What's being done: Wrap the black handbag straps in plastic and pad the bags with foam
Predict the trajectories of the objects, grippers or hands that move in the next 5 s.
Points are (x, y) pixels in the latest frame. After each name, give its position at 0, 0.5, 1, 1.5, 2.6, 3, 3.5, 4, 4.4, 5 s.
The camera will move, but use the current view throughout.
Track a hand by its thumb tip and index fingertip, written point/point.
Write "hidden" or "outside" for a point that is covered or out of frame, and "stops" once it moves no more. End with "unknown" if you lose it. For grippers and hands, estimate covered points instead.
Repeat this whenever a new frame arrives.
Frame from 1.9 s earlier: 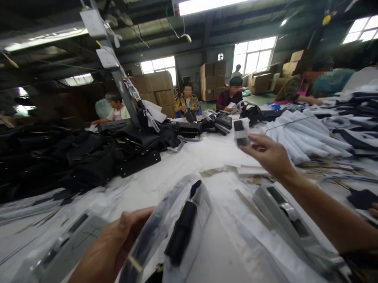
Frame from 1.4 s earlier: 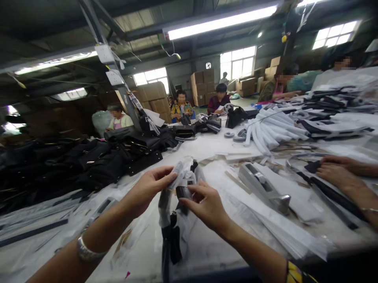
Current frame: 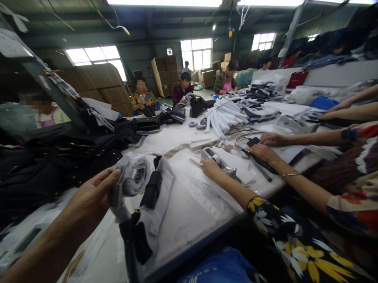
black handbag with plastic-wrapped handle: (145, 214) (150, 210) (149, 214) (148, 218) (151, 215) (151, 220) (153, 221) (162, 215) (151, 214) (152, 209)
coiled black strap in plastic: (135, 176) (139, 175) (143, 168) (146, 170) (148, 167) (146, 168) (144, 170) (146, 170) (148, 178) (145, 178)
paper strip: (196, 164) (188, 157) (160, 180) (145, 184) (135, 180) (137, 181) (135, 183) (135, 185) (135, 186) (133, 187)
left hand: (129, 174)/(128, 170) (130, 177)/(134, 174) (134, 174)/(139, 172) (139, 178)/(141, 174) (139, 182)/(124, 164) (135, 188)/(137, 177) (135, 188)/(132, 178) (148, 195)/(134, 177) (141, 184)/(134, 179) (139, 186)/(132, 179)
right hand: (198, 167)/(199, 164) (193, 161)/(193, 160) (173, 182)/(173, 184) (145, 181)/(142, 188) (143, 181)/(133, 181) (144, 178)/(140, 186) (137, 183)/(143, 191) (142, 184)/(146, 193) (158, 179)/(155, 180) (227, 159)/(226, 164)

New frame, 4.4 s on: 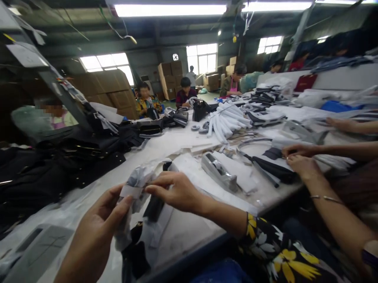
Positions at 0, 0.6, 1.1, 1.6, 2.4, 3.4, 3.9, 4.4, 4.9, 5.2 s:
black handbag with plastic-wrapped handle: (148, 220) (147, 213) (146, 216) (147, 218) (144, 224) (155, 190) (148, 215) stops
coiled black strap in plastic: (142, 185) (141, 185) (140, 185) (142, 182) (145, 183) (155, 180) hidden hidden hidden (152, 197)
paper strip: (131, 191) (127, 191) (125, 192) (131, 192) (131, 197) (136, 199) (129, 194) stops
piece of clear tape: hidden hidden (236, 185) (194, 191) (145, 195) hidden hidden hidden hidden hidden
hang tag with string: hidden hidden hidden hidden hidden (54, 277) (54, 277) (48, 264) outside (39, 216)
left hand: (133, 191)/(129, 185) (132, 193)/(128, 185) (132, 196)/(124, 187) (134, 194)/(133, 184) (134, 201)/(137, 190) (134, 215)/(122, 190) (67, 257)/(65, 259) (46, 236)/(46, 239) (13, 173)/(35, 163) (38, 168)/(60, 156)
right hand: (151, 186)/(149, 187) (226, 166)/(226, 171) (236, 182)/(237, 185) (192, 188)/(194, 190) (139, 198)/(150, 198) (139, 193)/(147, 175) unknown

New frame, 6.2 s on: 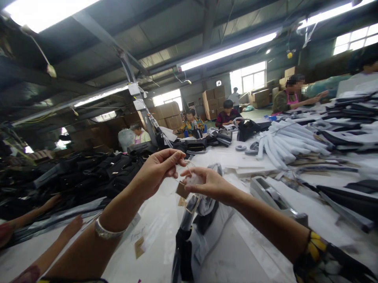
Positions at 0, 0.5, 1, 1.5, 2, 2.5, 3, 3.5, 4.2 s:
hang tag with string: (184, 188) (197, 182) (201, 190) (204, 195) (230, 244) (212, 247) (201, 247) (198, 237) (197, 228)
left hand: (182, 154)/(185, 157) (182, 152)/(185, 153) (184, 153)/(185, 149) (197, 156)/(201, 153) (189, 203)/(194, 197) (191, 224)/(194, 223) (180, 213)/(181, 219) (171, 211)/(173, 212) (177, 215)/(181, 210)
right hand: (184, 190)/(181, 176) (196, 184)/(192, 179) (200, 190)/(194, 199) (206, 186)/(203, 168) (211, 213)/(208, 218) (197, 217)/(196, 224) (194, 243)/(195, 224) (204, 266)/(197, 232) (193, 228)/(187, 229)

